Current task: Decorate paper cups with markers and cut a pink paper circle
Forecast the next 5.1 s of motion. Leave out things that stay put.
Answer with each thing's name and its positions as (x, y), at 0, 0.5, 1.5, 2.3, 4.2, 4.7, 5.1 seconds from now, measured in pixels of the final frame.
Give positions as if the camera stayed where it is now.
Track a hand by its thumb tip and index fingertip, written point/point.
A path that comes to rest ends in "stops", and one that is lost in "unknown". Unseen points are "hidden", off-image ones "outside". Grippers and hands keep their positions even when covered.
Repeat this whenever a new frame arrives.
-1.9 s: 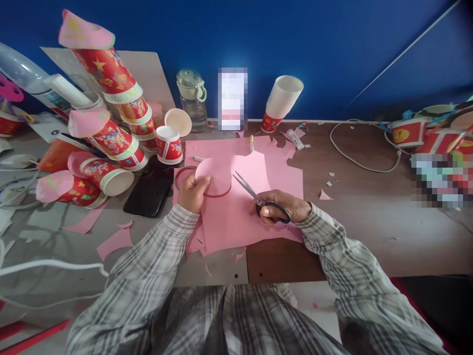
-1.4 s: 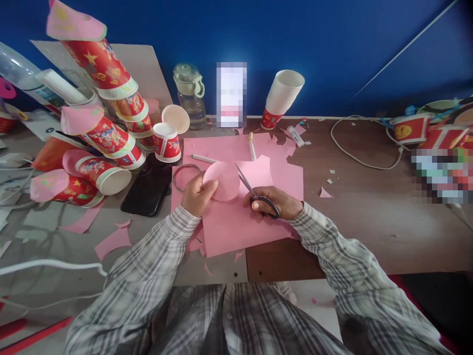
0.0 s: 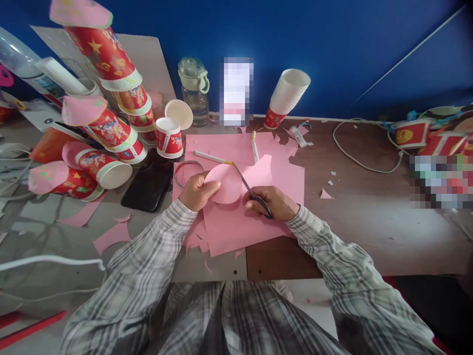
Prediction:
pink paper circle: (224, 183) (219, 185) (215, 186) (213, 187) (216, 194) stops
black-handled scissors: (250, 191) (249, 194) (248, 197) (247, 199) stops
left hand: (225, 184)/(220, 187) (220, 184)/(221, 184) (218, 182)/(209, 189) (216, 186)/(203, 190) (220, 194)/(214, 194) (219, 195)/(209, 196) (219, 195)/(207, 198)
right hand: (237, 210)/(246, 206) (237, 215)/(246, 208) (237, 219)/(247, 213) (236, 219)/(249, 215) (233, 221)/(245, 213) stops

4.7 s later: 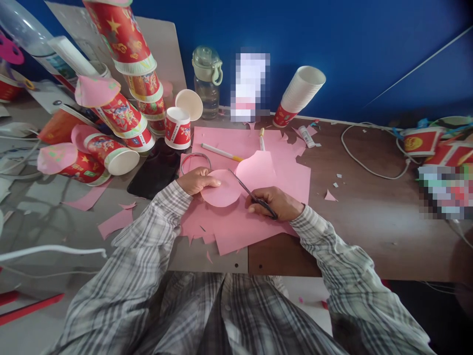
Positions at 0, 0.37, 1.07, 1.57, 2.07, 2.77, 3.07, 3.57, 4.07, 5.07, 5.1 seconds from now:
pink paper circle: (220, 187) (220, 188) (214, 192) (224, 172) (227, 165) (220, 156) (211, 147) (204, 144) (206, 145) (214, 149) (214, 150)
black-handled scissors: (252, 195) (252, 196) (251, 197) (262, 185) (264, 184) (265, 182) (265, 193) (250, 196) (246, 205) stops
left hand: (225, 188)/(215, 189) (225, 188)/(212, 191) (219, 186)/(209, 187) (224, 170)/(225, 171) (223, 167)/(227, 166) (216, 160)/(213, 163) (209, 154)/(206, 158) (205, 149)/(200, 151) (205, 151)/(200, 154) (214, 153)/(211, 157) (214, 153)/(211, 157)
right hand: (240, 216)/(250, 210) (239, 216)/(251, 211) (241, 219)/(252, 213) (250, 198)/(252, 199) (253, 195)/(250, 197) (250, 197)/(251, 192) (250, 205)/(255, 182) (252, 212)/(250, 190) (245, 176)/(244, 168) (225, 156)/(225, 151) (226, 155)/(226, 152)

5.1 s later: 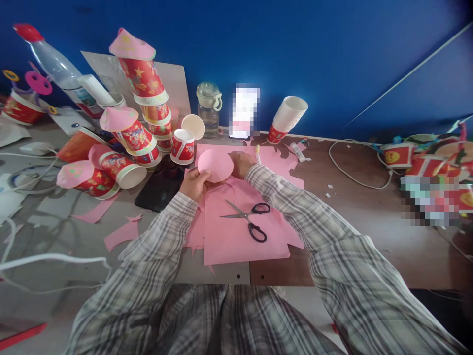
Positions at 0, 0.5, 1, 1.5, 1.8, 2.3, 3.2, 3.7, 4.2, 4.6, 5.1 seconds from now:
white marker with yellow cap: hidden hidden (238, 161) (240, 169) (240, 169) (240, 169) (240, 164) (272, 145) (268, 147) stops
white marker with yellow cap: (258, 155) (258, 155) (258, 154) (258, 154) (258, 153) (257, 142) (261, 147) stops
left hand: (216, 168)/(213, 171) (214, 167)/(212, 169) (213, 168)/(210, 169) (215, 168)/(212, 169) (217, 168)/(213, 170) (217, 168)/(213, 170) (216, 167)/(212, 170) (214, 168)/(211, 168) (213, 168)/(211, 169) (211, 167)/(202, 174) (213, 168)/(202, 172)
right hand: (227, 170)/(226, 166) (232, 164)/(230, 164) (239, 163)/(238, 160) (257, 165)/(260, 156) (259, 158)/(261, 148) (258, 149)/(260, 145) (241, 165)/(238, 165) (276, 152)/(275, 153) (275, 146)/(276, 149) (254, 219)/(251, 213) (256, 223)/(250, 209)

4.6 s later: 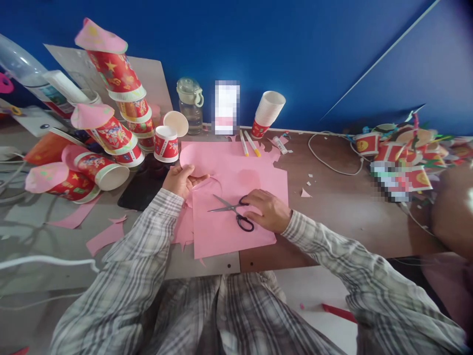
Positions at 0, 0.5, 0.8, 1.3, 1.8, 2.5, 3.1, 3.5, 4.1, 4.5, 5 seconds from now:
pink paper circle: (197, 161) (197, 164) (197, 167) (180, 164) (174, 156) (181, 151) (226, 164) (233, 172) (236, 172) (237, 183) (239, 190)
black-handled scissors: (234, 207) (237, 205) (249, 191) (262, 179) stops
large pink paper sheet: (232, 216) (235, 211) (244, 201) (248, 197) (254, 168) stops
thin metal ring: hidden hidden hidden (188, 182) (187, 181) (197, 176) (199, 171) stops
left hand: (197, 164)/(188, 171) (198, 164)/(188, 169) (201, 164)/(192, 167) (189, 155)/(182, 161) (189, 155)/(184, 160) (186, 156)/(182, 157) (216, 175)/(212, 182) (226, 184)/(219, 195) (214, 185)/(213, 171) (216, 187)/(223, 185) (224, 198)/(228, 200)
right hand: (242, 211)/(239, 206) (245, 215)/(238, 203) (257, 198)/(251, 189) (265, 186)/(259, 178) (207, 185)/(196, 179) (205, 183)/(198, 179) (230, 186)/(230, 181) (226, 190)/(230, 184) (240, 187)/(239, 175) (237, 187)/(233, 182) (283, 150)/(284, 149)

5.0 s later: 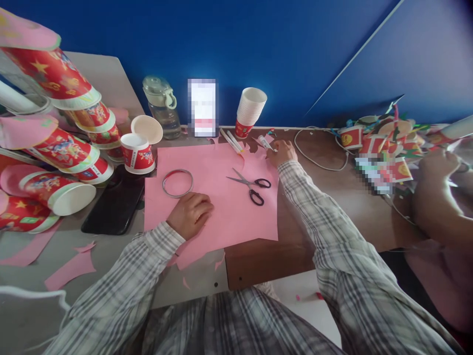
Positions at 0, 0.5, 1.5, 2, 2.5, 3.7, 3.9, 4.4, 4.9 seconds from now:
white glue stick: (265, 143) (260, 151) (225, 190) (237, 181) (210, 205) (209, 207) (212, 210) (205, 205) (209, 210)
left hand: (209, 208)/(213, 210) (204, 203)/(212, 203) (207, 204)/(206, 196) (195, 202)/(203, 199) (211, 209)/(214, 200) (213, 209)/(212, 207) (216, 215)/(216, 210) (212, 206)/(207, 205) (215, 214)/(212, 211)
right hand: (269, 150)/(270, 149) (261, 151)/(262, 155) (230, 184)/(229, 186) (240, 174)/(240, 182) (219, 208)/(212, 207) (212, 211)/(221, 226) (209, 215)/(227, 228) (215, 213)/(217, 221) (207, 217)/(217, 231)

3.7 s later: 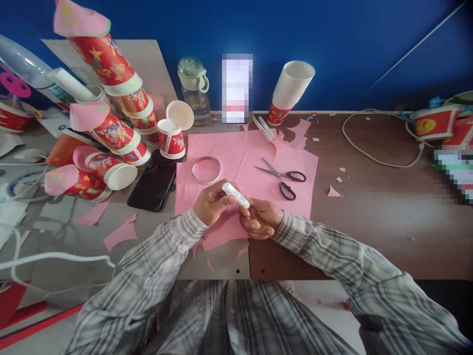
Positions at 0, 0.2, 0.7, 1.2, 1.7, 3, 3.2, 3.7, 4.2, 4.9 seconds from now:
white glue stick: (236, 195) (238, 198) (232, 193) (236, 198) (250, 177) (262, 173) (267, 181) (250, 188) (257, 180) (267, 171)
left hand: (241, 197)/(239, 195) (244, 203)/(242, 199) (240, 194)/(234, 193) (242, 202)/(239, 199) (238, 196)/(237, 183) (223, 196)/(233, 190) (225, 197)/(234, 192) (236, 209)/(237, 193) (242, 228)/(238, 193) (227, 193)/(235, 186)
right hand: (237, 199)/(247, 216) (234, 203)/(252, 219) (242, 201)/(243, 209) (232, 204)/(242, 220) (251, 186)/(245, 189) (267, 174)/(266, 167) (274, 169)/(269, 177) (246, 188)/(249, 185) (258, 172)/(258, 174) (271, 156)/(265, 165)

